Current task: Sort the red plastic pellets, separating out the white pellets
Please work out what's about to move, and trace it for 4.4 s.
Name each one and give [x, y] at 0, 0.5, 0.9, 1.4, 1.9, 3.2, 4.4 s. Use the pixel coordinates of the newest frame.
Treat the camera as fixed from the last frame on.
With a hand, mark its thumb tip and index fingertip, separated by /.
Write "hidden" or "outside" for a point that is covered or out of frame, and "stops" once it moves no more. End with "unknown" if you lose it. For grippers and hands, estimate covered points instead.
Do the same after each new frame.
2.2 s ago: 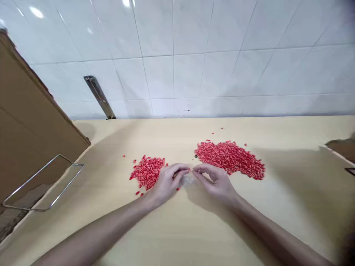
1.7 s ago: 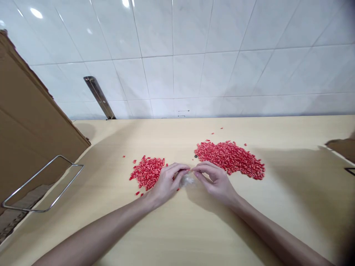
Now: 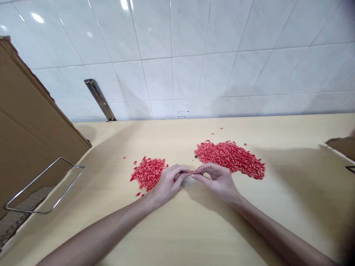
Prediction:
right hand: [194, 177]/[196, 173] [194, 177]/[197, 172] [194, 180]/[197, 175] [196, 175]/[198, 172] [195, 174]/[200, 171] [196, 175]/[204, 173] [196, 176]/[206, 175]

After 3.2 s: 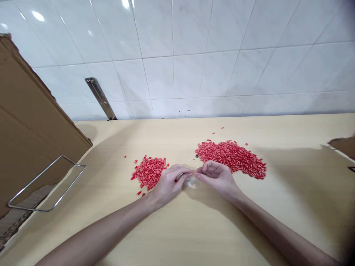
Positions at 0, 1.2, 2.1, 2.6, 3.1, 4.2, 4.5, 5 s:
left hand: [189, 175]/[194, 174] [189, 176]/[195, 174] [190, 176]/[193, 172] [181, 161]/[183, 158] [175, 177]/[173, 179] [188, 172]/[188, 171] [188, 173]/[191, 171] [189, 175]/[191, 172]
right hand: [197, 175]/[205, 173] [197, 175]/[207, 175] [195, 176]/[202, 173] [214, 156]/[219, 155] [194, 182]/[189, 183] [195, 178]/[190, 182] [195, 176]/[192, 178] [194, 177]/[191, 176]

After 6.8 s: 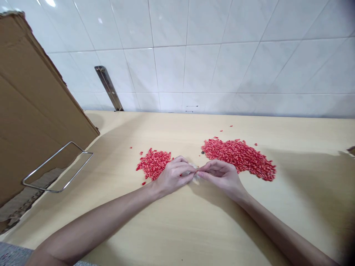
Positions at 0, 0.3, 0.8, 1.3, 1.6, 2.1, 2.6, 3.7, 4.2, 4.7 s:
left hand: [195, 174]/[198, 173] [196, 175]/[197, 174] [197, 178]/[197, 179] [197, 175]/[195, 178] [197, 174]/[194, 177] [197, 177]/[196, 179] [197, 176]/[196, 179] [197, 176]/[198, 177] [192, 167]/[192, 159] [184, 187]/[184, 187]
right hand: [201, 176]/[205, 171] [200, 176]/[204, 171] [199, 177]/[204, 173] [200, 175]/[204, 171] [201, 174]/[205, 171] [200, 175]/[207, 173] [199, 175]/[208, 174] [201, 173]/[209, 172] [210, 161]/[215, 162] [201, 181]/[199, 179]

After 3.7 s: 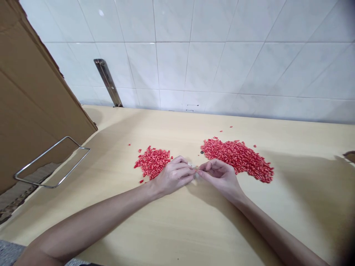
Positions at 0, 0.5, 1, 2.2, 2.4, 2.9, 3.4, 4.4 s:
small red plastic pellet: hidden [181, 182] [183, 184] [193, 165] [194, 166] [194, 165] [195, 164] [196, 169]
left hand: [196, 176]/[196, 176] [191, 165]/[192, 157] [182, 186]/[183, 186] [193, 165]/[195, 162] [193, 166]/[194, 165] [194, 167]/[197, 166] [193, 166]/[198, 164] [197, 172]/[201, 167]
right hand: [199, 172]/[208, 172] [209, 160]/[214, 161] [199, 180]/[197, 178] [200, 170]/[194, 167] [200, 171]/[196, 169] [201, 169]/[201, 166] stops

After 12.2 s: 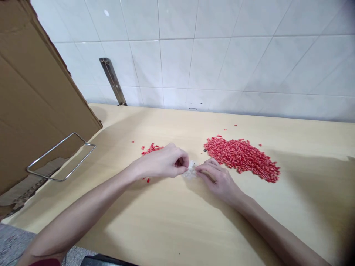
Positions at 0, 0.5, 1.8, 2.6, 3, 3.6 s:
left hand: [184, 168]/[186, 172] [197, 166]/[199, 164] [199, 165]/[200, 163] stops
right hand: [200, 172]/[195, 170] [200, 172]/[197, 174] [204, 168]/[203, 168] [205, 166]/[206, 163] stops

